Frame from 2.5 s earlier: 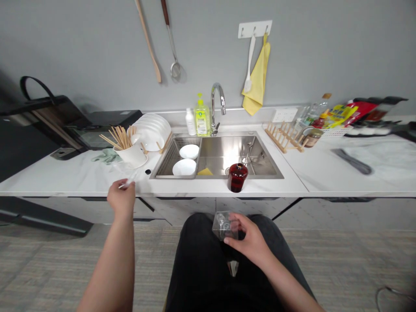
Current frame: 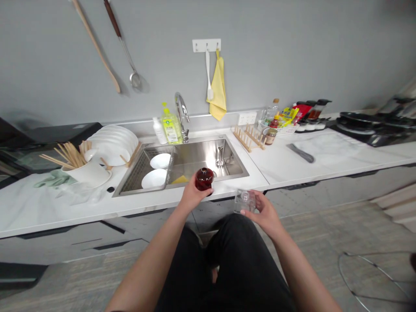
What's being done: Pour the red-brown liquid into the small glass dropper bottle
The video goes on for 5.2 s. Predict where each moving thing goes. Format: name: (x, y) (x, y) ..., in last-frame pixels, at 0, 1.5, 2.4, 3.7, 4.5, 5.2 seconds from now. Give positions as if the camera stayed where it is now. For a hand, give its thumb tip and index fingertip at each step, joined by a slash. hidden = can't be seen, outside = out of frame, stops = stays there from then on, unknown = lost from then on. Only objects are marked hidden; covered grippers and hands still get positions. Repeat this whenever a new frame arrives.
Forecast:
red-brown bottle: (204, 180) (187, 150) stops
small clear square bottle: (245, 202) (203, 152) stops
left hand: (213, 190)/(203, 172) (189, 158)/(187, 145) (188, 157)/(188, 145) (184, 156)/(187, 144) stops
right hand: (240, 210)/(246, 195) (202, 157)/(203, 149) (200, 159)/(201, 150) stops

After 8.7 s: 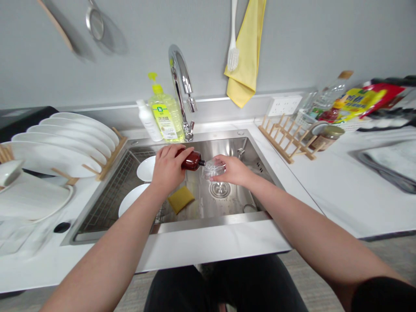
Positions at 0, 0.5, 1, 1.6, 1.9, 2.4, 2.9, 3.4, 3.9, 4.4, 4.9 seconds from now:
red-brown bottle: (189, 159) (189, 159) (190, 160) (189, 160) (190, 160) (190, 160) (190, 160) (189, 159) (189, 158) (186, 157) (181, 166)
small clear square bottle: (214, 169) (214, 169) (214, 169) (213, 169) (214, 169) (214, 169) (214, 169) (214, 167) (214, 165) (214, 163) (226, 157)
left hand: (182, 164)/(192, 149) (182, 164)/(192, 149) (182, 164)/(192, 149) (182, 164)/(193, 149) (182, 164)/(192, 149) (182, 164)/(193, 149) (182, 165)/(193, 149) (182, 164)/(191, 148) (185, 166)/(189, 147) (192, 167)/(182, 148) (198, 184)/(181, 155)
right hand: (210, 180)/(212, 164) (210, 180)/(212, 164) (210, 180)/(212, 165) (210, 180)/(212, 164) (210, 180)/(212, 164) (211, 180)/(212, 164) (210, 180)/(212, 164) (210, 179)/(212, 162) (210, 177)/(212, 160) (212, 173)/(214, 157) (222, 169)/(226, 148)

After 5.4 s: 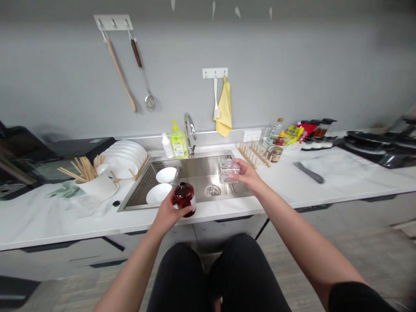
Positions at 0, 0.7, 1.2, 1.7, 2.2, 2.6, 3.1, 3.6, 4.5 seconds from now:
small clear square bottle: (229, 171) (296, 230) (258, 244) (229, 234) (231, 242) (230, 270) (227, 292) (229, 296) (223, 308)
white pump cap with tube: (101, 210) (101, 210) (101, 210) (105, 209) (102, 219) (178, 259) (205, 282) (220, 276) (216, 283)
left hand: (192, 206)/(184, 190) (200, 211)/(191, 195) (148, 214)/(144, 209) (111, 210)/(104, 205) (108, 219)/(102, 217) (173, 282)/(172, 264) outside/(214, 301) (220, 307)/(216, 276) outside/(208, 266)
right hand: (228, 177)/(230, 164) (296, 244)/(294, 212) (256, 260)/(257, 225) (226, 252)/(230, 218) (227, 260)/(231, 224) (227, 293)/(232, 248) outside/(229, 268) outside/(231, 272) outside/(224, 281)

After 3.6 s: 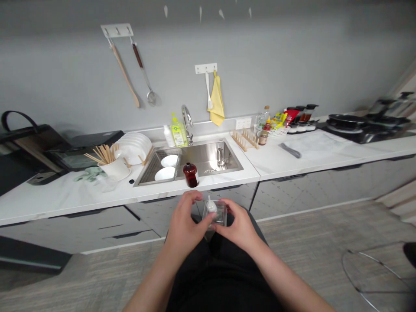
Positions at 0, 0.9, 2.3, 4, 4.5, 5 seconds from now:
small clear square bottle: (216, 215) (212, 218) (212, 219) (256, 166) (257, 154) (257, 152)
white pump cap with tube: (211, 206) (207, 211) (208, 210) (257, 160) (257, 150) (257, 147)
left hand: (209, 214)/(205, 197) (205, 216)/(201, 195) (208, 217)/(205, 197) (151, 182)/(154, 185) (155, 178)/(158, 185) (159, 178)/(156, 190)
right hand: (212, 225)/(217, 203) (207, 231)/(212, 206) (207, 232)/(212, 207) (251, 164)/(262, 160) (251, 155)/(262, 152) (249, 153)/(262, 149)

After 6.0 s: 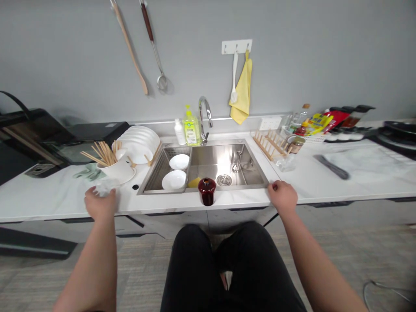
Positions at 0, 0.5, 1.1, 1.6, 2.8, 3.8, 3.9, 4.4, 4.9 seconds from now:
small clear square bottle: hidden hidden (233, 259) (226, 255) (226, 251) (228, 254) (228, 254) (229, 249) (230, 248)
white pump cap with tube: hidden hidden (235, 267) (222, 268) (221, 260) (221, 260) (218, 259) (218, 250) (218, 252)
right hand: (272, 185)/(273, 189) (258, 203)/(259, 206) (244, 307)/(235, 255) (228, 289)/(232, 255) (226, 283)/(230, 247) (225, 288)/(229, 248) (225, 286)/(229, 248) (227, 278)/(232, 244) (227, 275)/(232, 242)

